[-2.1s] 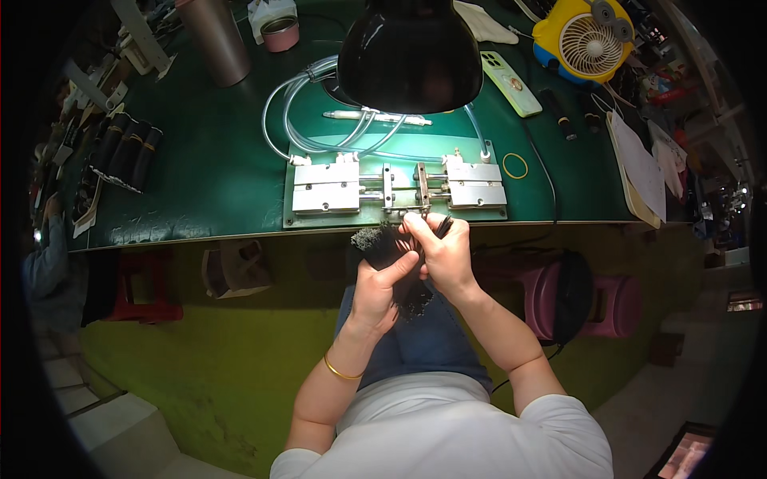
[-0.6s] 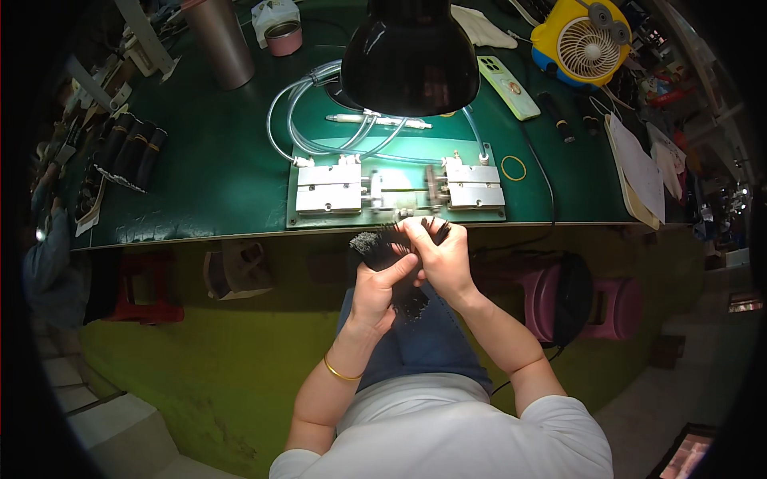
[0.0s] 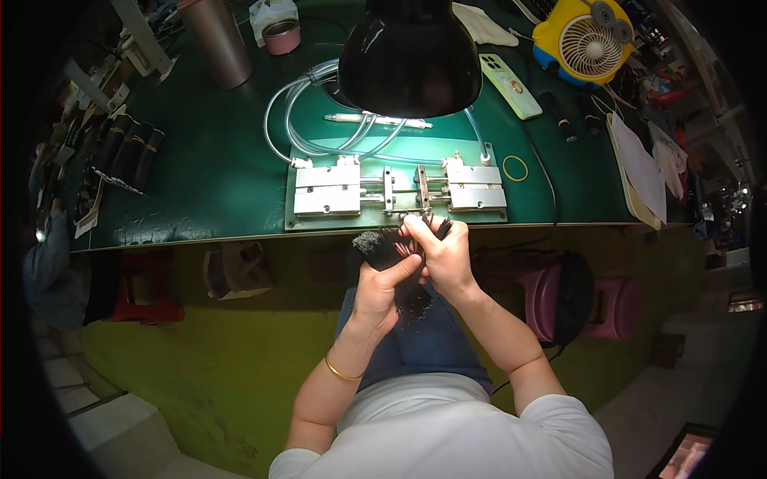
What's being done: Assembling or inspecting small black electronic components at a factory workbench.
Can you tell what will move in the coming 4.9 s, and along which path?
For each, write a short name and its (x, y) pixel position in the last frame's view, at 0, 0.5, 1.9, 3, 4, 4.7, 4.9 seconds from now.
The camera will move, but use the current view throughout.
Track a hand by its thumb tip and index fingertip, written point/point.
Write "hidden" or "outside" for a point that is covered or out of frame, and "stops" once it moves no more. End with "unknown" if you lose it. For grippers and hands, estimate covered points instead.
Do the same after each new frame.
thick bundle of black wires: (385, 257) (385, 259) (386, 257) (386, 259) (389, 280) (390, 276) (387, 271)
thin bundle of black wires: (437, 238) (438, 242) (438, 238) (438, 238) (436, 259) (437, 252) (435, 246)
left hand: (416, 256)/(415, 250) (414, 258)/(414, 254) (417, 258)/(413, 256) (417, 256)/(410, 256) (411, 271)/(416, 264) stops
right hand: (410, 218)/(404, 236) (409, 225)/(400, 235) (410, 221)/(402, 233) (410, 220)/(400, 233) (410, 242)/(406, 252) (414, 235)/(403, 245) (409, 228)/(399, 238)

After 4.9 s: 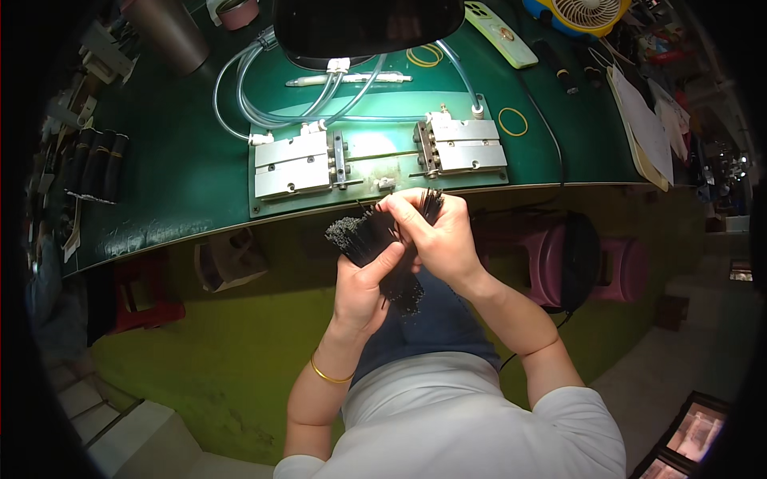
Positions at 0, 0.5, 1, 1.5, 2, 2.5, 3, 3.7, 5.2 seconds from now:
left hand: (400, 244)/(404, 234) (400, 241)/(403, 229) (395, 239)/(398, 227) (397, 237)/(400, 225) (399, 235)/(402, 224) (396, 238)/(399, 226) (399, 237)/(400, 227) (398, 233)/(401, 228) (396, 234)/(396, 220)

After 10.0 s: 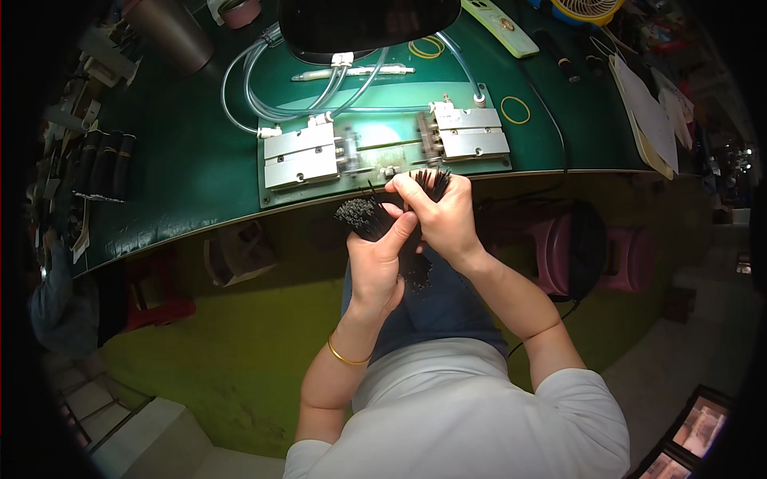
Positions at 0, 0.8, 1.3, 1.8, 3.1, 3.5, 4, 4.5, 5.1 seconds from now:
right hand: (400, 176)/(392, 191) (397, 183)/(396, 202) (397, 187)/(390, 200) (398, 178)/(392, 194) (397, 180)/(387, 193) (397, 178)/(392, 195) (391, 189)/(390, 204) (396, 179)/(389, 192) (394, 178)/(392, 196)

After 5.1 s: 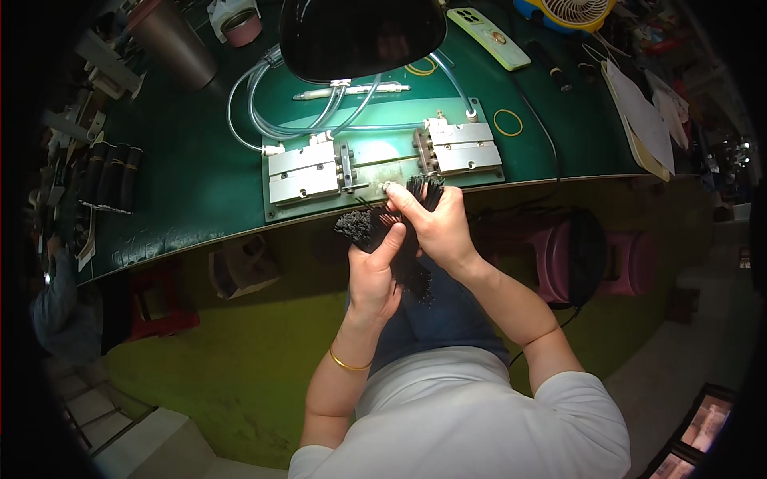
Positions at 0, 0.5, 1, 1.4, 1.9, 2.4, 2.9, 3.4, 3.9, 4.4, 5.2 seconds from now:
thick bundle of black wires: (379, 244) (377, 247) (377, 244) (377, 246) (378, 245) (380, 245) (377, 246) (376, 243) (393, 310) (429, 360) (420, 371)
thin bundle of black wires: (427, 205) (425, 209) (428, 207) (426, 209) (427, 206) (427, 204) (424, 204) (427, 205) (530, 149) (567, 113) hidden
left hand: (401, 226)/(402, 214) (397, 226)/(399, 216) (398, 224)/(400, 215) (398, 224)/(401, 216) (401, 226)/(400, 221) (399, 223)/(400, 214) (399, 224)/(399, 217) (401, 224)/(398, 216) (398, 286)/(400, 292) (436, 337)/(436, 343) (425, 350)/(425, 352)
right hand: (392, 193)/(391, 210) (393, 196)/(386, 210) (393, 193)/(391, 205) (393, 202)/(387, 212) (392, 194)/(388, 205) (393, 195)/(392, 209) (393, 196)/(386, 207) (392, 190)/(388, 201) (562, 120)/(550, 138) (591, 84)/(602, 90) outside/(672, 466)

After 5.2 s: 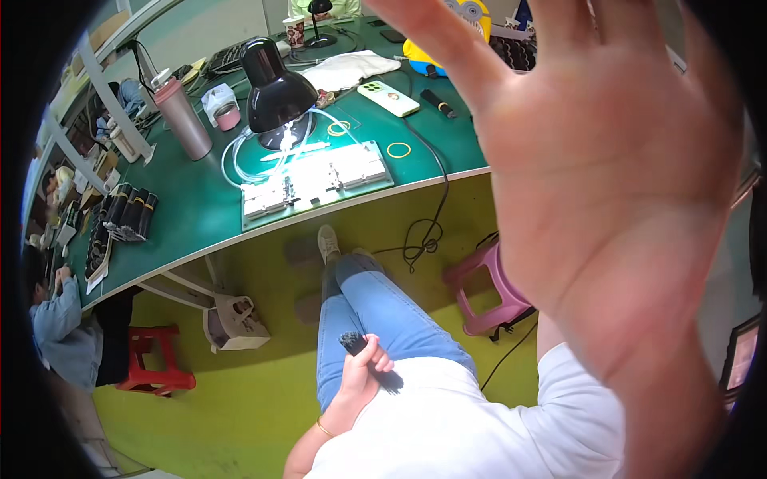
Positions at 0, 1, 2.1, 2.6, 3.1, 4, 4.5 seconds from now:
left hand: (371, 340)/(372, 343) (387, 346)/(388, 344) stops
right hand: (378, 398)/(543, 230) (511, 409)/(604, 39) (715, 164)/(630, 19) (675, 292)/(624, 68) (642, 300)/(628, 78) (695, 138)/(689, 104) (459, 214)/(452, 89)

